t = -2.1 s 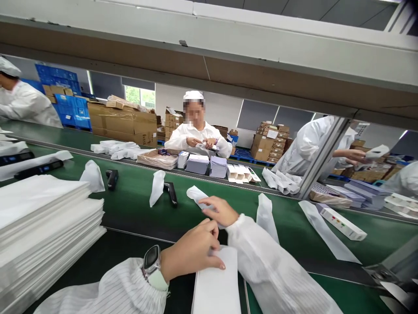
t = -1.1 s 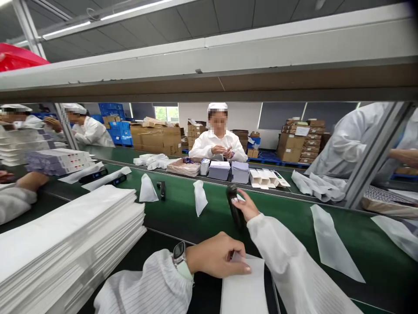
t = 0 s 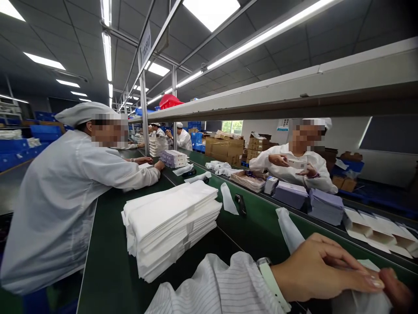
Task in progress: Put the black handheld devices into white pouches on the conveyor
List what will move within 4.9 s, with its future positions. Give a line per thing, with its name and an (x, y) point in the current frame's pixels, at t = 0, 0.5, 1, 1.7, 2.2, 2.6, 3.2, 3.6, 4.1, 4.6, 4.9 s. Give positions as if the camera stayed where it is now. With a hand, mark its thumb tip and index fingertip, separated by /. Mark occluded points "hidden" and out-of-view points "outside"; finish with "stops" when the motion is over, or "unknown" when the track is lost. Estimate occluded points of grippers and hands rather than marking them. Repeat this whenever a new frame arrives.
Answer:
black handheld device: (240, 205) (240, 205) (240, 205) (240, 205) (316, 234) outside hidden outside hidden hidden hidden
white translucent pouch: (362, 297) (396, 283) (374, 295) hidden hidden hidden hidden hidden hidden hidden hidden
left hand: (398, 295)/(373, 273) (370, 258)/(356, 237) outside outside outside outside outside outside outside (385, 261)/(383, 257) outside

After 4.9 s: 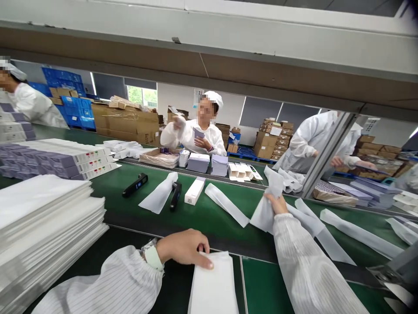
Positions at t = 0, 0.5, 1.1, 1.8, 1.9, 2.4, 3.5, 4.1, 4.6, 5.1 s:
black handheld device: (176, 195) (176, 195) (206, 189) (249, 209) (247, 209) (274, 229) hidden hidden hidden hidden
black handheld device: (135, 185) (135, 185) (135, 185) (135, 185) (135, 185) (135, 185) (135, 185) (135, 185) (233, 199) (222, 204)
white translucent pouch: (268, 205) (372, 232) stops
white translucent pouch: (213, 283) (212, 275) (213, 268) (224, 279) (224, 279) (221, 285) (244, 281) (251, 227) (255, 199) (255, 199)
left hand: (214, 263)/(212, 251) (209, 268)/(205, 259) (214, 258)/(209, 257) (223, 246)/(206, 252) (223, 245)/(207, 251) (220, 257)/(210, 256) (226, 220)/(219, 225) (211, 269)/(202, 260) (211, 247)/(212, 247) (207, 242)/(211, 247)
right hand: (264, 193)/(266, 191) (204, 198)/(201, 190) (203, 194)/(207, 182) (226, 198)/(232, 184) (226, 198)/(232, 185) (268, 230)/(278, 216) (230, 242)/(227, 249) (227, 194)/(225, 185) (226, 198)/(230, 189) (230, 207)/(239, 181)

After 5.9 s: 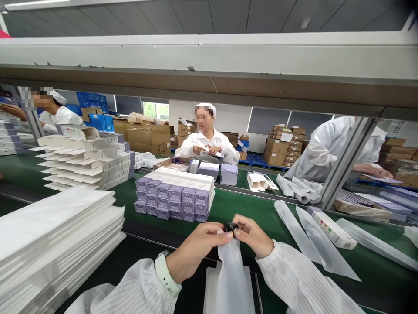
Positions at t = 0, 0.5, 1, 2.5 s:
white translucent pouch: (231, 277) (221, 267) hidden (315, 240)
left hand: (235, 237)/(228, 247) (229, 224)/(223, 235) (226, 234)/(236, 237) (223, 260)/(225, 257)
right hand: (237, 230)/(237, 232) (239, 270)/(220, 261) unknown

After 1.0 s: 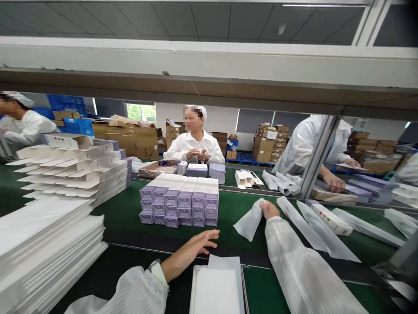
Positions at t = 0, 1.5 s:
left hand: (211, 233)/(222, 234) (209, 257)/(212, 255)

